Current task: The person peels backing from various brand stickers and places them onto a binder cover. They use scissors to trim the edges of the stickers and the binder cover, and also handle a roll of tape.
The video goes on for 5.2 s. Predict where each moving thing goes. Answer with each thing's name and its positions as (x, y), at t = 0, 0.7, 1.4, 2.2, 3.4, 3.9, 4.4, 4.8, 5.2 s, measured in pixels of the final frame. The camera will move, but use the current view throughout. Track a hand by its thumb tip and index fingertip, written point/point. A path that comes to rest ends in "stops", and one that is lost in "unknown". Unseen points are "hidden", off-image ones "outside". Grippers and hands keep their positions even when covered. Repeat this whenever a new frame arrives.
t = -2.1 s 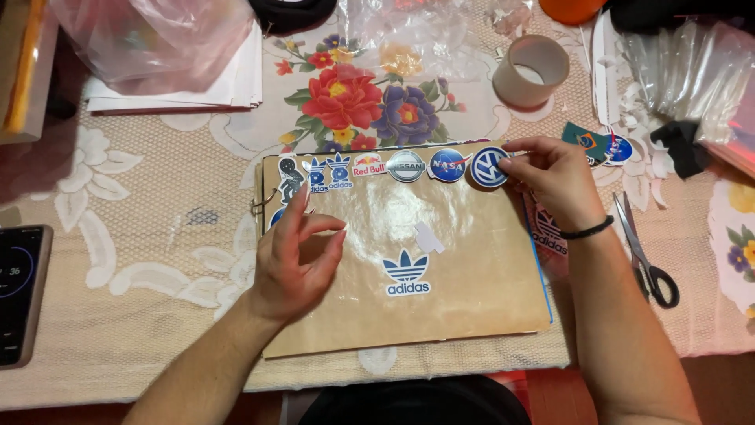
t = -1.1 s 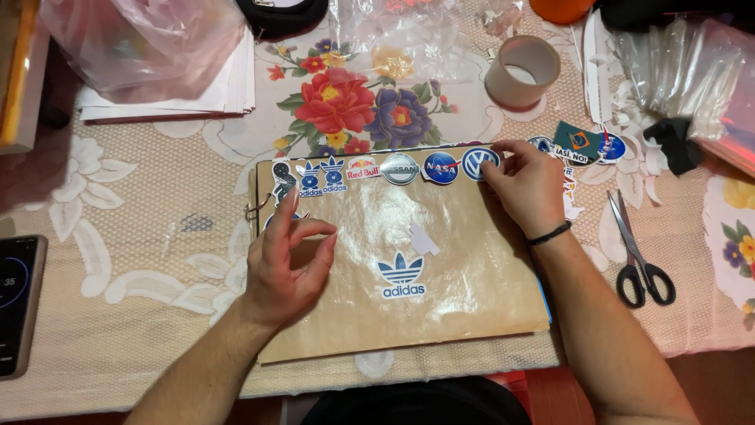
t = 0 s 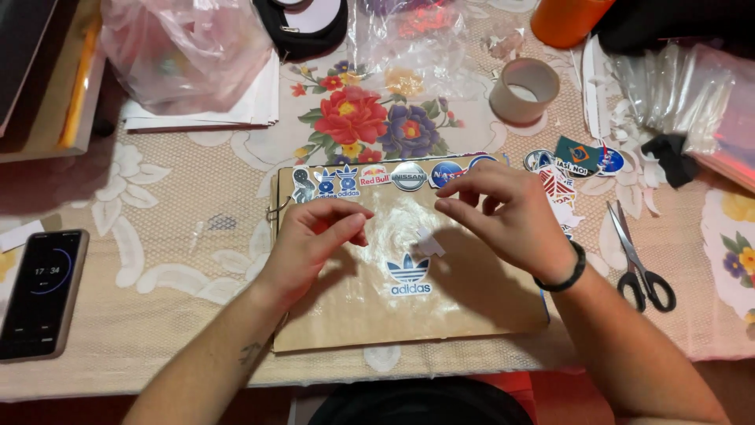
small piece of clear tape: hidden (462, 184) (473, 172) (487, 206) (463, 190) (450, 190) (456, 209) (467, 207) (478, 193)
left hand: (361, 219)/(369, 214) (451, 189)/(457, 185) (445, 181)/(460, 163) (448, 203)/(469, 225) (448, 196)/(430, 122) (439, 191)/(413, 105) (445, 208)/(435, 126) (458, 217)/(466, 192) (456, 227)/(453, 179)
right hand: (440, 202)/(438, 194) (505, 155)/(505, 139) (485, 157)/(500, 168) (495, 200)/(509, 207) (470, 198)/(488, 193) (478, 190)/(465, 191) (475, 213)/(486, 201) (479, 210)/(488, 197) (486, 206)/(500, 188)

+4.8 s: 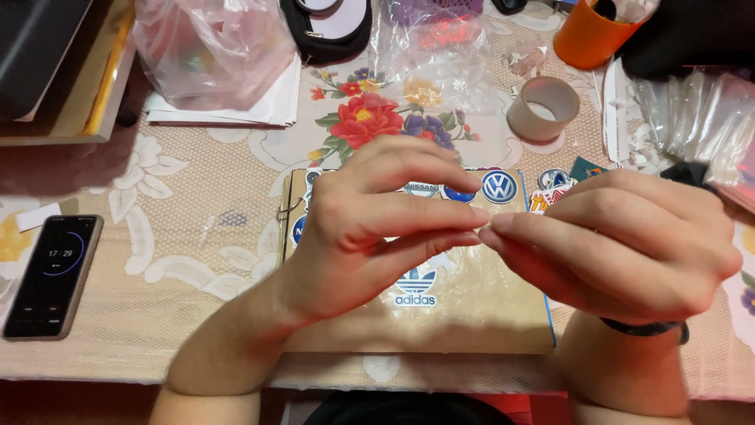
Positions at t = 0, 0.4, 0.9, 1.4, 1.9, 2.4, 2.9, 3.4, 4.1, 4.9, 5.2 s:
small piece of clear tape: (485, 226) (497, 213) (487, 223) (484, 222) (478, 208) (473, 205) (471, 210) (478, 201) (464, 206) (489, 236) (513, 246)
left hand: (476, 236)/(486, 211) (473, 246)/(475, 198) (457, 227)/(477, 217) (456, 236)/(469, 219) (454, 209)/(455, 203) (462, 211)/(452, 178) (465, 217)/(448, 165) (470, 216)/(473, 192) (457, 210)/(456, 197) (484, 237)/(481, 228) (497, 254)/(500, 238)
right hand: (497, 230)/(507, 217) (504, 226)/(520, 208) (488, 234)/(511, 220) (485, 233)/(508, 222) (479, 212)/(498, 201) (478, 226)/(496, 196) (474, 220)/(488, 204) (492, 210)/(496, 202) outside/(748, 184) (646, 324)/(656, 317) (597, 335)/(632, 291)

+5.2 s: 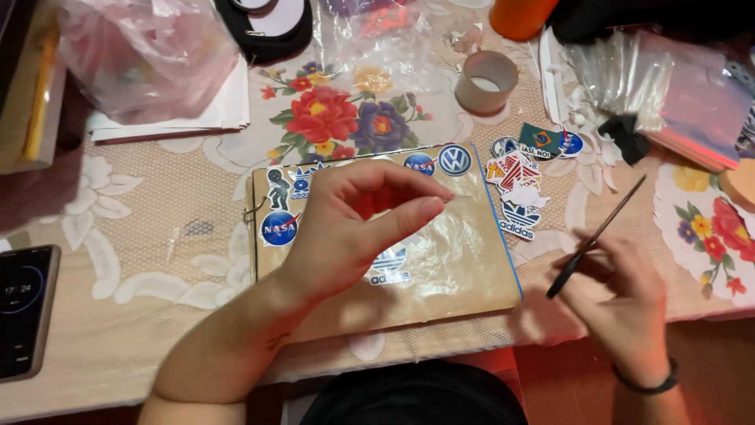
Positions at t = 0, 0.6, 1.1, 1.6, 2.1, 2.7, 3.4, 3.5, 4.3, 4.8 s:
black-handled scissors: (590, 243) (462, 266) (462, 265) (461, 271) (486, 284) (496, 301) (581, 231) stops
small piece of clear tape: (452, 199) (450, 203) (449, 200) (452, 202) (444, 188) (462, 225) (432, 223) (425, 230) (435, 300) (443, 293)
left hand: (439, 208)/(441, 194) (440, 203)/(444, 204) (436, 199)/(442, 202) (441, 202)/(445, 207) (435, 187)/(451, 194) (453, 223)/(460, 166) (423, 223)/(421, 169) (421, 229)/(416, 177) (423, 310)/(362, 230) (399, 297)/(373, 188)
right hand: (553, 279)/(576, 233) (422, 298)/(444, 284) (423, 299)/(445, 283) (423, 304)/(446, 288) (478, 332)/(459, 304) (539, 353)/(482, 339) (579, 258)/(593, 229) (579, 257)/(579, 236) (433, 309)/(445, 303) (447, 293)/(453, 296)

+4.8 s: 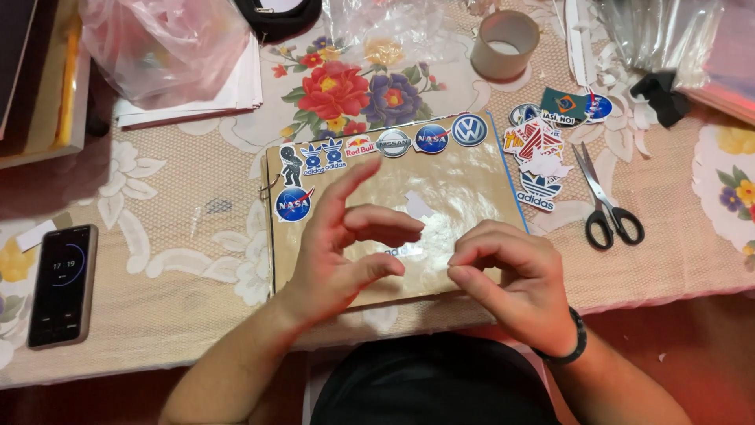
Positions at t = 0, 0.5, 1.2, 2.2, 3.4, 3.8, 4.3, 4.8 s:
blue and white Adidas trefoil sticker: (393, 248) (407, 280) (427, 267) (385, 235) stops
small piece of clear tape: (449, 268) (486, 262) (448, 284) (436, 291) (438, 299) (437, 306) (444, 316) (440, 308)
left hand: (402, 270)/(375, 162) (408, 305)/(409, 261) (423, 279)/(394, 215) (425, 298)/(408, 289) (434, 304)/(379, 261) (435, 309)/(385, 274) (437, 323)/(382, 278) (425, 317)/(374, 256)
right hand: (453, 268)/(460, 271) (487, 264)/(493, 264) (448, 286)/(456, 284) (442, 292)/(448, 294) (448, 303)/(447, 293) (443, 315)/(450, 301) (452, 321)/(450, 310) (454, 309)/(453, 302)

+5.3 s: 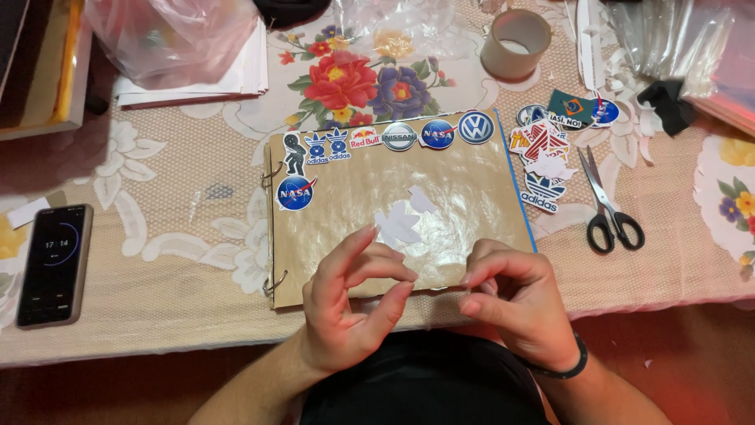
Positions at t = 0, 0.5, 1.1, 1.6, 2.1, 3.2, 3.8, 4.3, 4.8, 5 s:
small piece of clear tape: (454, 293) (454, 284) (448, 281) (438, 279) (453, 274) (466, 288) (469, 296) (434, 272) hidden hidden
left hand: (407, 285)/(369, 230) (400, 285)/(362, 227) (430, 292)/(395, 226) (417, 294)/(376, 223) (407, 290)/(368, 226) (388, 285)/(353, 229) (384, 282)/(348, 228) (369, 278)/(332, 227) (379, 295)/(393, 262) (411, 288)/(387, 229)
right hand: (459, 303)/(464, 289) (475, 285)/(458, 280) (459, 287)/(470, 283) (446, 286)/(459, 272) (475, 277)/(459, 272) (471, 295)/(477, 287) (462, 325)/(480, 291) (443, 274)/(445, 265) (532, 224)/(522, 213) (572, 223)/(579, 215)

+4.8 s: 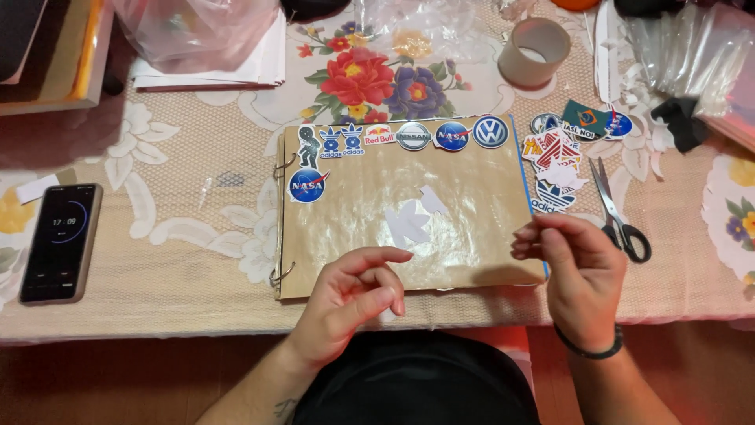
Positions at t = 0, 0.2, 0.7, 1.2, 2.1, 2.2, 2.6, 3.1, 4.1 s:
blue and white Adidas trefoil sticker: (407, 224) (414, 222) (409, 222) (410, 224) (356, 191) (352, 181) (345, 173) (334, 171) (345, 179)
left hand: (394, 292)/(410, 260) (422, 288)/(403, 228) (413, 295)/(405, 225) (413, 291)/(405, 224) (356, 296)/(339, 212) (329, 263)/(326, 212) (325, 231)/(317, 187) (332, 236)/(324, 189) (362, 241)/(354, 169)
right hand: (548, 231)/(537, 220) (587, 234)/(594, 226) (632, 226)/(637, 224) (588, 233)/(595, 228) (372, 188)/(361, 175) (368, 179)/(356, 148) (355, 170)/(347, 135) (349, 172)/(336, 131) (454, 134)/(474, 93)

